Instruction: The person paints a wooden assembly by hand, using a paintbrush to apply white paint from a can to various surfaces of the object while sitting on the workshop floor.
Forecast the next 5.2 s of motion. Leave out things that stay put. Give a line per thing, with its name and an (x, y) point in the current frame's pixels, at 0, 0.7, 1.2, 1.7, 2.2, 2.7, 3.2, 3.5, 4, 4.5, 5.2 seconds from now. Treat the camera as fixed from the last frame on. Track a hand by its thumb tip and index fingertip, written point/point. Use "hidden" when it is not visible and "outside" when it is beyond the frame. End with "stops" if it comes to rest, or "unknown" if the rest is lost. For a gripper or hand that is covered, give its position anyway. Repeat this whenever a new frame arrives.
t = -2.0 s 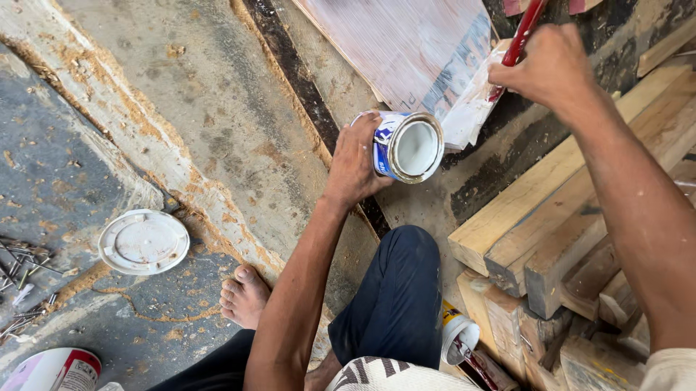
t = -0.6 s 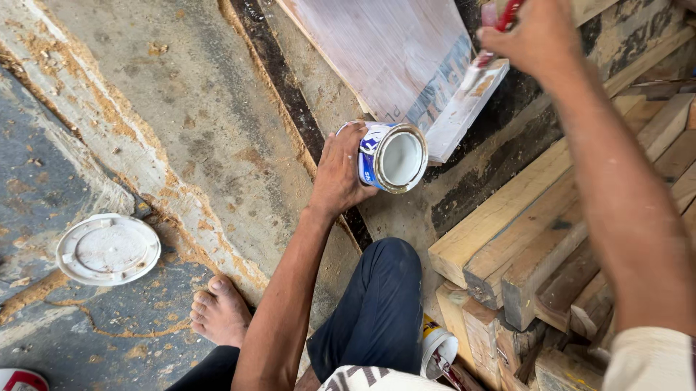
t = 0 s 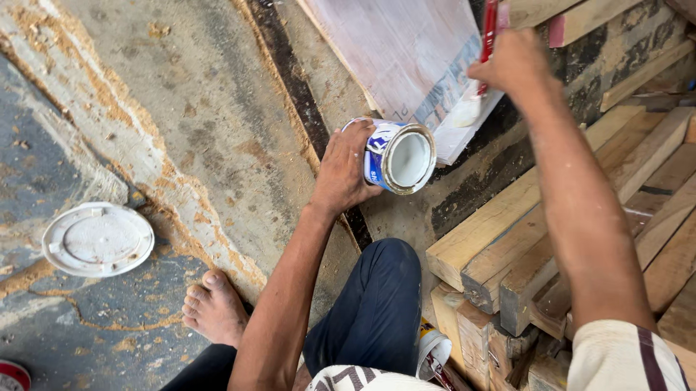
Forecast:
red-handled paintbrush: (484, 63) (471, 76) (528, 53) (528, 47) (528, 56) (531, 51) (565, 53) (549, 70) (552, 80) (557, 39) (549, 44)
right hand: (475, 72)/(495, 62) (468, 78)/(487, 73) (514, 53)/(531, 45) (515, 47)/(538, 40) (515, 58)/(534, 57) (525, 51)/(545, 43) (561, 51)/(574, 54) (542, 78)/(548, 82) (535, 79)/(543, 83) (555, 43)/(564, 44) (552, 41)/(566, 42)

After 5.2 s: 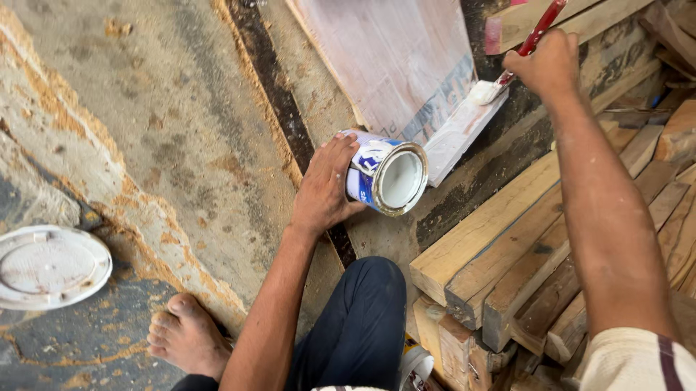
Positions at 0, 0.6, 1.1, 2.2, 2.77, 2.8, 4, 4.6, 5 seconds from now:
red-handled paintbrush: (520, 56) (539, 38) (534, 42) (530, 52) (509, 31) (508, 29) (518, 13) (534, 49) (500, 44)
right hand: (524, 53)/(537, 55) (529, 41)/(533, 45) (522, 40)/(527, 43) (509, 65)/(509, 51) (494, 35)/(496, 22) (490, 37)/(492, 23) (517, 5)/outside (526, 52)/(528, 45) (500, 49)/(499, 38)

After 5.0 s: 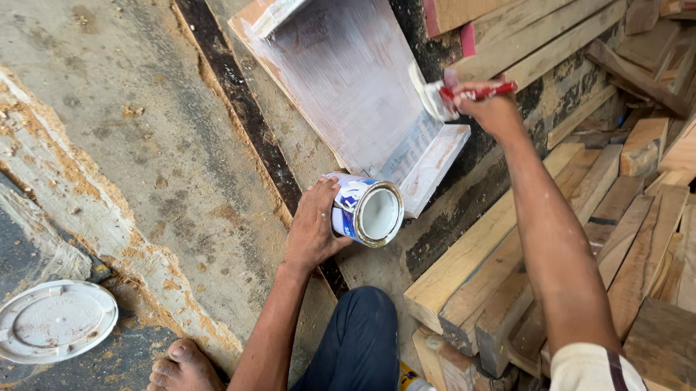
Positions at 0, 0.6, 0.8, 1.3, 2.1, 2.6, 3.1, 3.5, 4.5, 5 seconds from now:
blue and white paint can: (365, 210) (366, 208) (365, 211) (359, 204) (358, 206) (354, 205) (350, 206) (350, 206) (343, 193) (342, 192)
red-handled paintbrush: (457, 95) (504, 119) (486, 224) (472, 240) (458, 262) (443, 257) (465, 254) (428, 238) (446, 65) outside
left hand: (358, 238)/(337, 186) (359, 235)/(336, 184) (361, 235)/(337, 182) (346, 236)/(350, 181) (346, 239)/(348, 182) (341, 237)/(351, 184) (341, 239)/(353, 186) (338, 238)/(353, 185) (350, 222)/(316, 172) (351, 225)/(316, 173)
right hand: (457, 99)/(455, 89) (497, 111)/(497, 108) (492, 208)/(494, 203) (490, 244)/(489, 234) (471, 258)/(467, 251) (434, 255)/(439, 244) (462, 247)/(464, 240) (424, 236)/(431, 229) (463, 62)/(462, 66) outside

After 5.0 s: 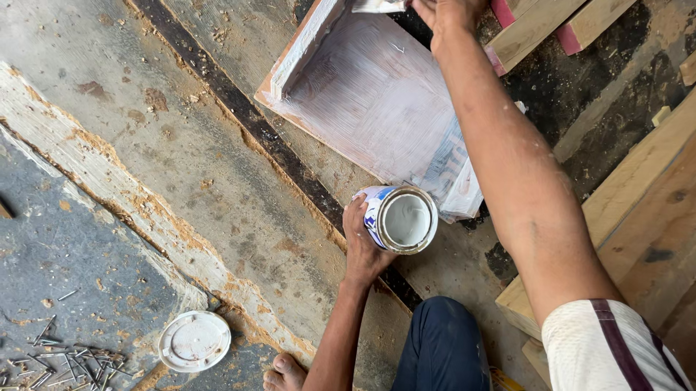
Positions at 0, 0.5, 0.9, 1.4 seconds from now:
red-handled paintbrush: (386, 5) (408, 26) (477, 46) (428, 7)
right hand: outside (439, 3)/outside (482, 37)/(488, 33) (406, 24)/(410, 19)

